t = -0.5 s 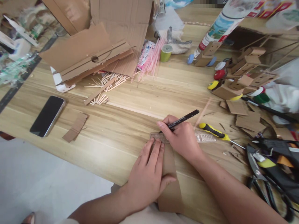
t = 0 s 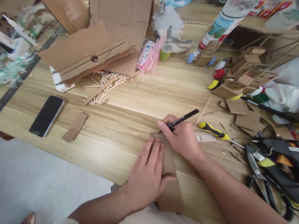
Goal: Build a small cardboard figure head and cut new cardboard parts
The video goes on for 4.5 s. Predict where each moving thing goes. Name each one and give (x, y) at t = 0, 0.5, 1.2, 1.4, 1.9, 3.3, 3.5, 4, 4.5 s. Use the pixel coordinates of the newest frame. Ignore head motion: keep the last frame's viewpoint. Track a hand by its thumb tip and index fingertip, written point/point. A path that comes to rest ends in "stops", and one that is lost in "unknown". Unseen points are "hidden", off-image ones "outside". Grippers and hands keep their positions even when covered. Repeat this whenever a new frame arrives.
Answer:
brown cardboard strip: (166, 171) (166, 171) (166, 170) (166, 170) (165, 167) (182, 147) stops
clear plastic ruler: (183, 137) (183, 137) (183, 137) (183, 137) (184, 141) (188, 158) (186, 156) (184, 155) (184, 155)
black marker pen: (179, 121) (180, 120) (189, 123) (193, 123) (190, 162) (193, 184) (192, 181) (189, 178) (187, 178)
left hand: (176, 177)/(162, 143) (176, 177)/(163, 143) (175, 175)/(164, 143) (176, 176)/(162, 145) (174, 175)/(162, 144) (148, 175)/(151, 172) (147, 170)/(148, 167) (151, 169)/(148, 165) (151, 168)/(148, 168)
right hand: (157, 119)/(165, 130) (158, 120)/(165, 130) (162, 117)/(168, 129) (164, 114)/(170, 126) (183, 146)/(173, 150) (186, 163)/(179, 173) (182, 161)/(178, 168) (181, 159)/(176, 166) (182, 160)/(174, 167)

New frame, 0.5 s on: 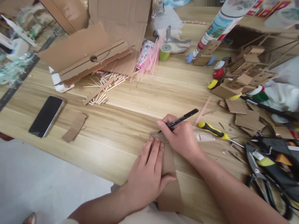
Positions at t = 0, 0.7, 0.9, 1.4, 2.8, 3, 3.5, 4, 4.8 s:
brown cardboard strip: (166, 170) (166, 170) (166, 170) (164, 167) (181, 147) stops
clear plastic ruler: (182, 137) (182, 137) (182, 136) (183, 141) (187, 158) (186, 156) (184, 155) (183, 154) (181, 156)
black marker pen: (179, 120) (188, 123) (193, 122) (190, 161) (192, 184) (192, 181) (188, 178) (187, 177) (200, 189)
left hand: (175, 177)/(163, 143) (174, 175)/(163, 143) (175, 175)/(162, 144) (174, 175)/(161, 143) (148, 174)/(151, 172) (147, 170)/(147, 167) (150, 168)/(148, 165) (151, 168)/(148, 168) (148, 166)/(149, 156)
right hand: (157, 120)/(165, 130) (161, 117)/(167, 128) (164, 114)/(169, 126) (182, 146)/(173, 150) (185, 163)/(179, 173) (181, 160)/(178, 168) (181, 158)/(176, 166) (181, 160)/(174, 167) (193, 169)/(184, 171)

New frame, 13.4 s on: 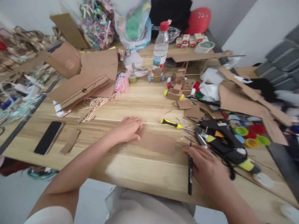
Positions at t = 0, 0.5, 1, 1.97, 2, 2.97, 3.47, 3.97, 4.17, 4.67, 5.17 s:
brown cardboard strip: (156, 142) (159, 144) (127, 127) (137, 133) (136, 133) (133, 139) (135, 132) (137, 133) (138, 133) (136, 132) (135, 132)
black marker pen: (190, 169) (184, 170) (172, 158) (168, 158) stops
yellow and black utility knife: (227, 151) (227, 151) (227, 151) (224, 147) (224, 147) (195, 156) (176, 162) (175, 145) (164, 136) (150, 134) (149, 134)
left hand: (136, 137)/(139, 132) (136, 136)/(136, 133) (119, 134)/(113, 135) (138, 144)/(131, 133) (138, 145)/(132, 133) (121, 129)/(122, 126) (137, 152)/(137, 147) (138, 148)/(141, 137) (139, 149)/(140, 136) (142, 149)/(141, 135) (142, 149)/(141, 136)
right hand: (193, 156)/(177, 152) (189, 156)/(175, 157) (175, 146)/(166, 147) (215, 142)/(211, 141) (215, 142)/(211, 141) unknown

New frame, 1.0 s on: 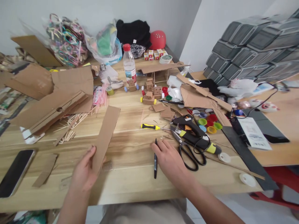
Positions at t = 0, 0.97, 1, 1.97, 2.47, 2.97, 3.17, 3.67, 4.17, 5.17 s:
brown cardboard strip: (106, 139) (118, 143) (118, 143) (113, 150) (117, 142) (120, 143) (122, 142) (120, 142) stops
yellow and black utility knife: (197, 140) (194, 139) (194, 139) (172, 152) (157, 162) (156, 146) (147, 140) (134, 140) stops
left hand: (102, 148)/(95, 151) (122, 154)/(116, 144) (123, 155)/(117, 144) (102, 142)/(104, 139) (123, 162)/(122, 157) (125, 158)/(126, 146) (126, 158)/(125, 145) (129, 158)/(126, 144) (129, 158)/(126, 144) (127, 156)/(124, 143)
right hand: (158, 147)/(150, 149) (187, 135)/(184, 135) (187, 136)/(185, 136) unknown

